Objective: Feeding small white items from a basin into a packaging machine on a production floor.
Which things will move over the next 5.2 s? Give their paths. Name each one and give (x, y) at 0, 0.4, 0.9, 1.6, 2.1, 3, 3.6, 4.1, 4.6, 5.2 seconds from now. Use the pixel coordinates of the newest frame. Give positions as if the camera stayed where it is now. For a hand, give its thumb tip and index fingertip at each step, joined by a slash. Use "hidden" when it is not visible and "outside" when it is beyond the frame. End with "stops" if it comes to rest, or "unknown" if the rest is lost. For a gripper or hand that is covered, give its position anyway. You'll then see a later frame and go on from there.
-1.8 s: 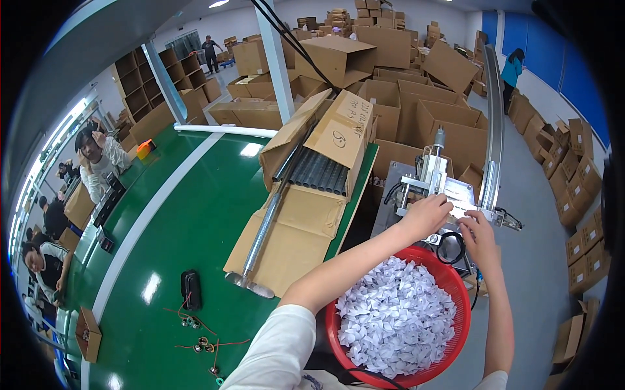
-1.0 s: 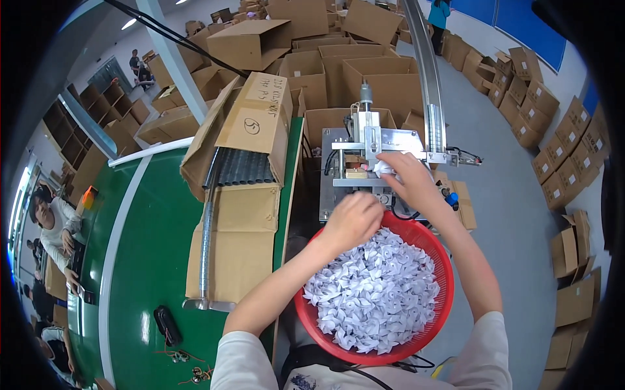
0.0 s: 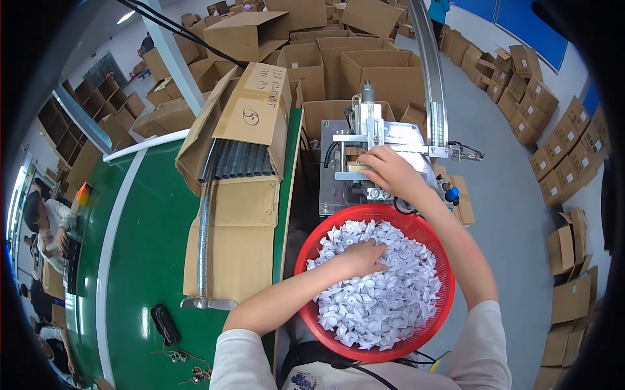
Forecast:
small white plastic pieces: hidden hidden hidden (396, 242) (417, 198) hidden hidden hidden hidden hidden
small white plastic pieces: hidden hidden hidden (385, 238) (381, 237) (375, 169) hidden hidden hidden hidden
small white plastic pieces: hidden hidden hidden hidden hidden hidden hidden hidden (393, 256) (396, 215)
left hand: (380, 269)/(378, 255) (383, 269)/(380, 248) (369, 280)/(375, 259) (383, 256)/(391, 224) (388, 227)/(386, 229) (373, 177)/(372, 162) (378, 167)/(395, 152) (374, 194)/(387, 182) (383, 273)/(395, 261) (393, 225)/(392, 213)
right hand: (366, 173)/(361, 162) (406, 221)/(402, 205) (388, 296)/(383, 274) (393, 253)/(393, 232) (421, 207)/(420, 195) (431, 243)/(434, 226) (430, 275)/(434, 258) (423, 278)/(425, 260) (405, 303)/(403, 281) (401, 298)/(399, 277)

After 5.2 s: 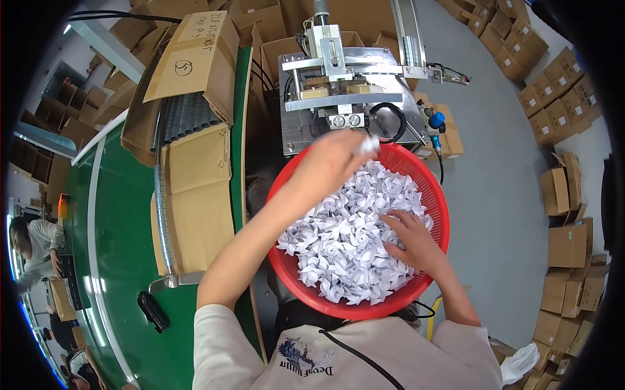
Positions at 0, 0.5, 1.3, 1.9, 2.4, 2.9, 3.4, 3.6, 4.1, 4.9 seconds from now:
small white plastic pieces: (369, 145) (338, 81) hidden hidden hidden hidden hidden hidden hidden hidden
handful of white plastic pieces: hidden (399, 217) (373, 103) (349, 86) (375, 109) (368, 113) (358, 83) (344, 82) (333, 85) hidden
small white plastic pieces: hidden hidden hidden hidden hidden hidden hidden hidden (347, 167) (341, 89)
left hand: (367, 157)/(365, 144) (331, 93)/(334, 78) (338, 185)/(330, 171) (344, 203)/(333, 190) (342, 213)/(330, 198) (337, 211)/(333, 198) (337, 199)/(332, 193) (343, 194)/(335, 193) (351, 166)/(351, 179) (327, 81)/(336, 82)
right hand: (389, 241)/(384, 217) (393, 229)/(396, 205) (366, 117)/(368, 87) (351, 104)/(343, 73) (364, 86)/(355, 78) (360, 82)/(347, 75) (352, 89)/(342, 67) (341, 93)/(329, 74) (372, 114)/(363, 97) (406, 217)/(402, 207)

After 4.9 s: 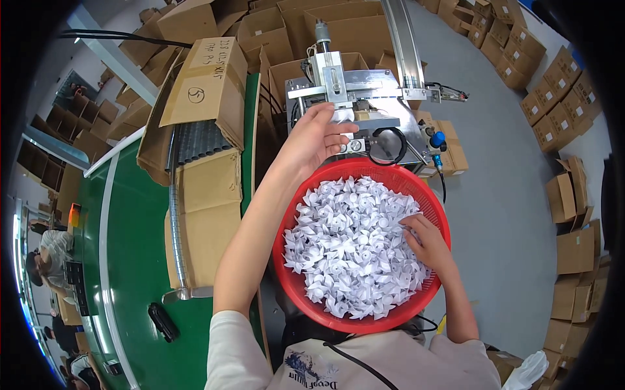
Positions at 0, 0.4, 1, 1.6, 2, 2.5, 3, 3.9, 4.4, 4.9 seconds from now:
small white plastic pieces: hidden hidden hidden (337, 147) (346, 113) hidden hidden hidden hidden hidden
small white plastic pieces: hidden hidden hidden hidden hidden hidden hidden hidden (339, 149) (342, 114)
small white plastic pieces: hidden hidden hidden hidden hidden hidden hidden (411, 226) (394, 186) (361, 110)
left hand: (329, 109)/(338, 109) (340, 180)/(340, 175) (337, 220)/(332, 214) (341, 152)/(339, 133) (344, 119)/(344, 100) (346, 204)/(344, 190) (347, 223)/(345, 208) (332, 215)/(328, 204) (337, 161)/(334, 147) (338, 123)/(338, 107)
right hand: (408, 235)/(404, 226) (401, 241)/(395, 227) (403, 237)/(400, 220) (400, 236)/(399, 220) (400, 235)/(400, 219) (400, 236)/(401, 222) (399, 236)/(401, 220) (401, 231)/(402, 218) (399, 196)/(395, 179) (368, 122)/(365, 105)

